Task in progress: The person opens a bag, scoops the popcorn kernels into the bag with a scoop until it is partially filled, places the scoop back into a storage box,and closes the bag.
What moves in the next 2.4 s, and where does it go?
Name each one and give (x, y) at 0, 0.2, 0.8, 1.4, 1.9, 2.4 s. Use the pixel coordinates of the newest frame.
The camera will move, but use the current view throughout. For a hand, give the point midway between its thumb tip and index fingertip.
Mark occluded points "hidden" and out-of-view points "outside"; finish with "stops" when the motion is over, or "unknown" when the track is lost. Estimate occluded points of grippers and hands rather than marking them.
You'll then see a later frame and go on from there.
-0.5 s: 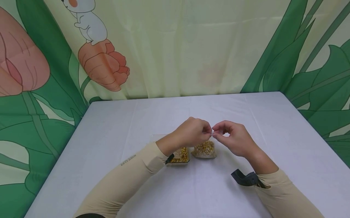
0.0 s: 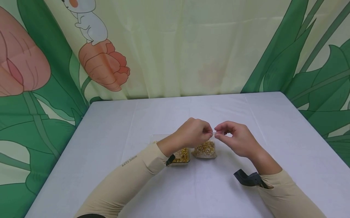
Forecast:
left hand: (213, 136) (212, 136) (205, 135) (195, 135) (192, 135) (192, 134)
right hand: (217, 134) (219, 133) (221, 132) (222, 132) (223, 131) (224, 129)

